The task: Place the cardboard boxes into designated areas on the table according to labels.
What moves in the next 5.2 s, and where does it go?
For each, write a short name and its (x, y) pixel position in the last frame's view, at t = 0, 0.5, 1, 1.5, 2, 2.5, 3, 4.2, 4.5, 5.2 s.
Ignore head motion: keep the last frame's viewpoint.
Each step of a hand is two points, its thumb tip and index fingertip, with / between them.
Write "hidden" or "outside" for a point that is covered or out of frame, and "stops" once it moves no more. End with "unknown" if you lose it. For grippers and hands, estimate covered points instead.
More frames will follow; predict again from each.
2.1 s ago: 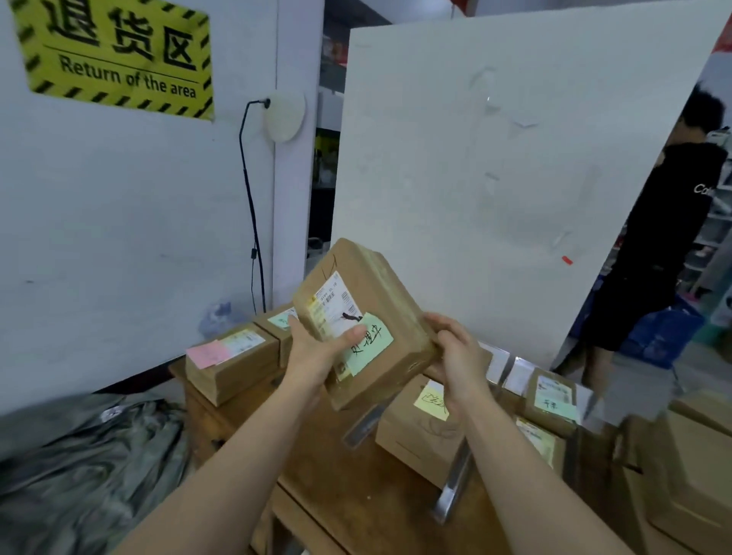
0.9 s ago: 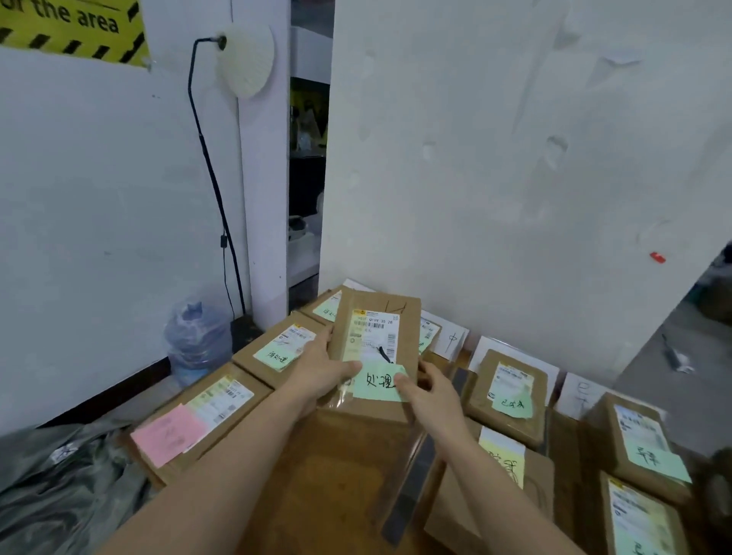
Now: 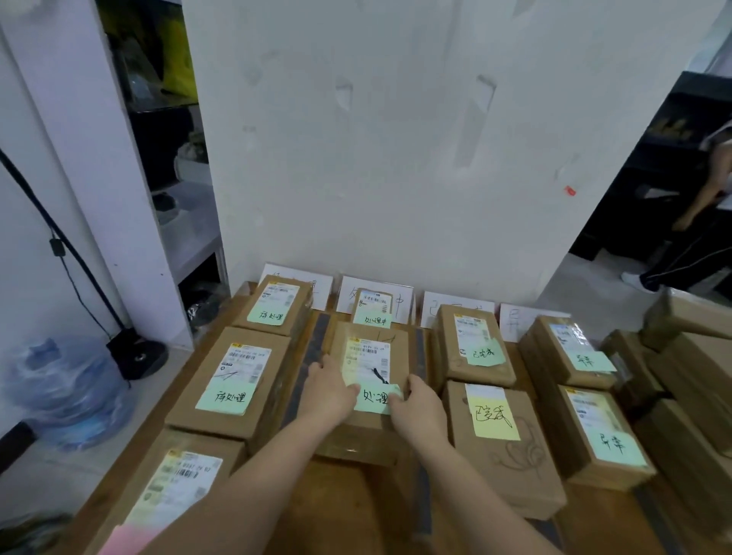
left hand: (355, 383)/(330, 354) (352, 406)/(335, 364) (370, 388)/(363, 346) (471, 371)/(469, 324) (715, 469)/(707, 401) outside outside outside outside outside
right hand: (396, 393)/(402, 382) (373, 408)/(381, 399) (390, 386)/(406, 354) (518, 398)/(548, 356) outside outside outside outside outside outside

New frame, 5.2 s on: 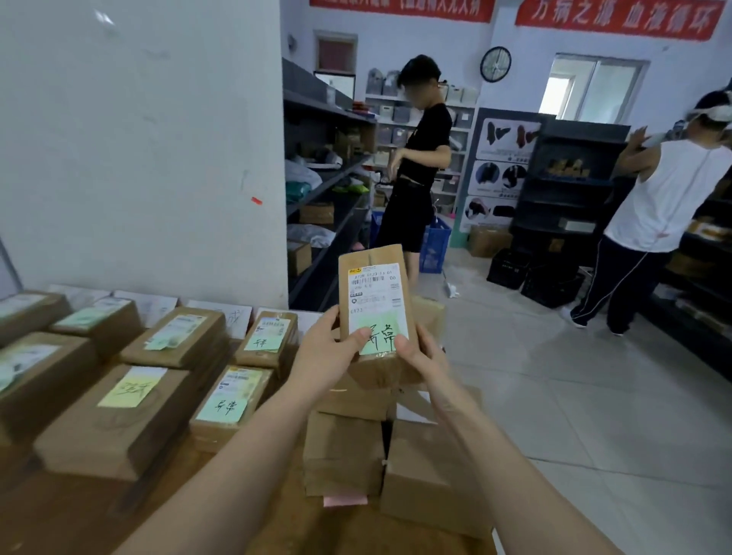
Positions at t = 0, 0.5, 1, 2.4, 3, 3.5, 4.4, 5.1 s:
narrow cardboard box with green 异常 note: (376, 315) (269, 359) (177, 420) (178, 486) stops
wide cardboard box with green 已完成 note: (352, 398) (352, 398) (352, 398) (352, 398) (355, 358) (361, 355) (377, 362) (339, 343)
left hand: (368, 327)/(358, 305) (253, 373)/(238, 344) (155, 428)/(132, 401) (215, 428)/(217, 390) (345, 379)/(332, 353) (348, 337)/(352, 332) (349, 368)/(346, 373) (312, 361)/(306, 343)
right hand: (386, 336)/(394, 319) (306, 372)/(303, 349) (208, 428)/(204, 411) (226, 435)/(248, 405) (360, 378)/(379, 354) (374, 334)/(390, 361) (403, 376)/(415, 360) (362, 358)/(387, 356)

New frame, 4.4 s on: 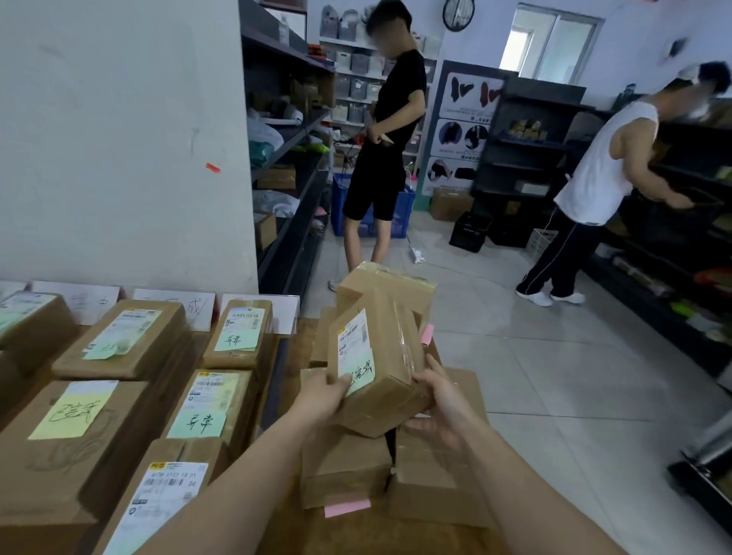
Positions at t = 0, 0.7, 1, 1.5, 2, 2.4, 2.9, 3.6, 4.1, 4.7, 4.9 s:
wide cardboard box with green 已完成 note: (377, 360) (344, 345) (314, 345) (222, 388) (18, 438) outside outside outside outside outside outside
left hand: (348, 371)/(342, 374) (308, 373)/(298, 349) (272, 382)/(252, 349) (150, 462)/(122, 412) outside outside outside outside outside outside/(21, 442) (114, 476)/(135, 416)
right hand: (409, 376)/(417, 354) (372, 368)/(392, 357) (348, 376)/(364, 349) (273, 439)/(285, 390) (33, 493)/(75, 426) outside outside outside outside (23, 532)/(84, 460) (158, 506)/(199, 438)

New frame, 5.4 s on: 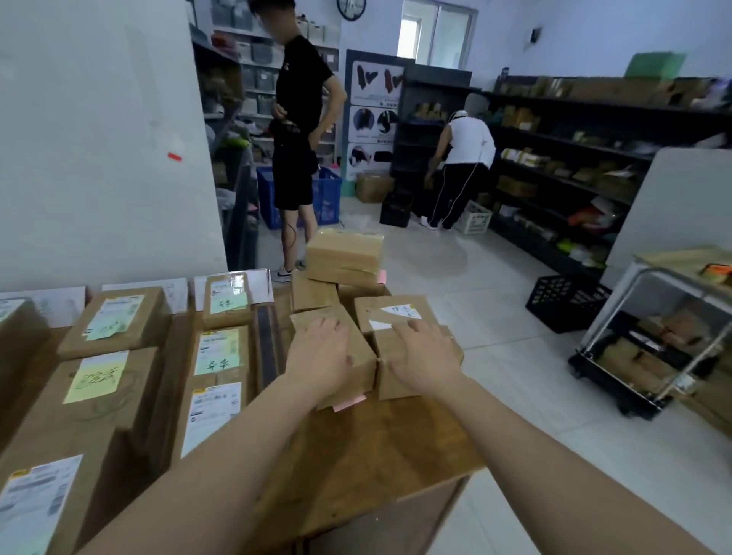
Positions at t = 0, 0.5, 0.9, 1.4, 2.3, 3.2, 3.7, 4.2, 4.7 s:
narrow cardboard box with green 已完成 note: (414, 366) (411, 362) (413, 366) (430, 387) (433, 407) (414, 372) (408, 375) (384, 348) (366, 333)
left hand: (352, 353)/(347, 326) (404, 348)/(398, 330) (409, 347)/(399, 327) (439, 395)/(425, 360) (421, 365)/(434, 364) (418, 325)/(407, 319) (400, 330)/(414, 317) (391, 315)/(384, 294) (385, 305)/(352, 304)
right hand: (392, 355)/(395, 326) (428, 359)/(431, 334) (426, 350)/(436, 334) (449, 350)/(462, 352) (460, 362)/(461, 379) (446, 306)/(423, 320) (446, 312)/(426, 324) (432, 326)/(420, 334) (418, 329)/(414, 325)

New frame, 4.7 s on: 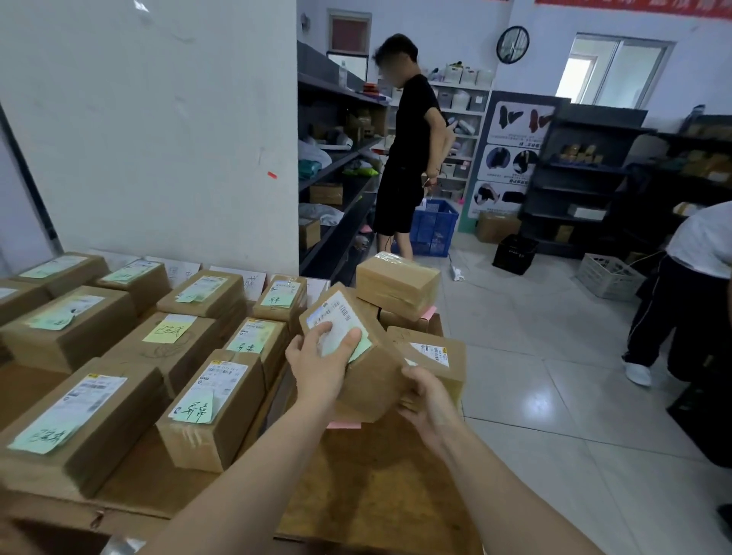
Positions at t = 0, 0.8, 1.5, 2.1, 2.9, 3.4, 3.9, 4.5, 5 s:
narrow cardboard box with green 已完成 note: (352, 355) (323, 355) (205, 326) (160, 302) (197, 271) (211, 279) (205, 273) stops
left hand: (357, 328)/(334, 320) (309, 346)/(288, 320) (138, 324)/(140, 313) (89, 292)/(97, 282) (151, 254)/(162, 253) (168, 256)/(178, 255) (172, 247)/(177, 241) (243, 283)/(253, 258) (319, 349)/(331, 312)
right hand: (395, 365)/(398, 361) (337, 356)/(337, 365) (198, 328)/(197, 329) (135, 297)/(147, 293) (182, 256)/(189, 255) (197, 259)/(207, 259) (197, 254)/(215, 251) (266, 292)/(285, 272) (360, 360)/(381, 333)

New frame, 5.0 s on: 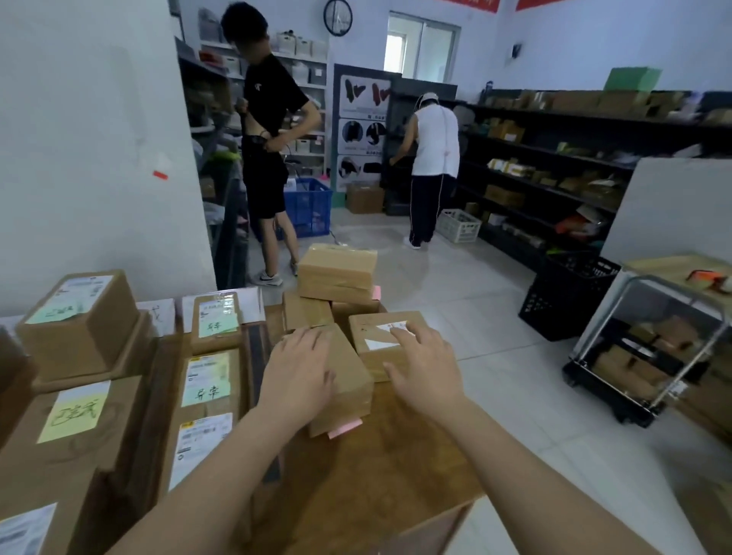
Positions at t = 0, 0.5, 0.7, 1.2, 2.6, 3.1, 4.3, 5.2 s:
flat cardboard box with torn label and green 异常 note: (387, 341) (387, 341) (387, 341) (389, 347) (395, 339) (365, 293) (225, 294) (209, 298)
left hand: (338, 364)/(334, 321) (380, 344)/(381, 315) (382, 340)/(381, 318) (379, 357)/(373, 329) (397, 292)/(373, 283) (373, 293)/(345, 288) (195, 295)/(191, 285) (174, 289)/(170, 284)
right hand: (384, 360)/(391, 327) (425, 349)/(426, 321) (429, 345)/(427, 319) (418, 354)/(413, 328) (438, 316)/(428, 313) (420, 285)/(403, 293) (253, 285)/(252, 295) (228, 283)/(241, 291)

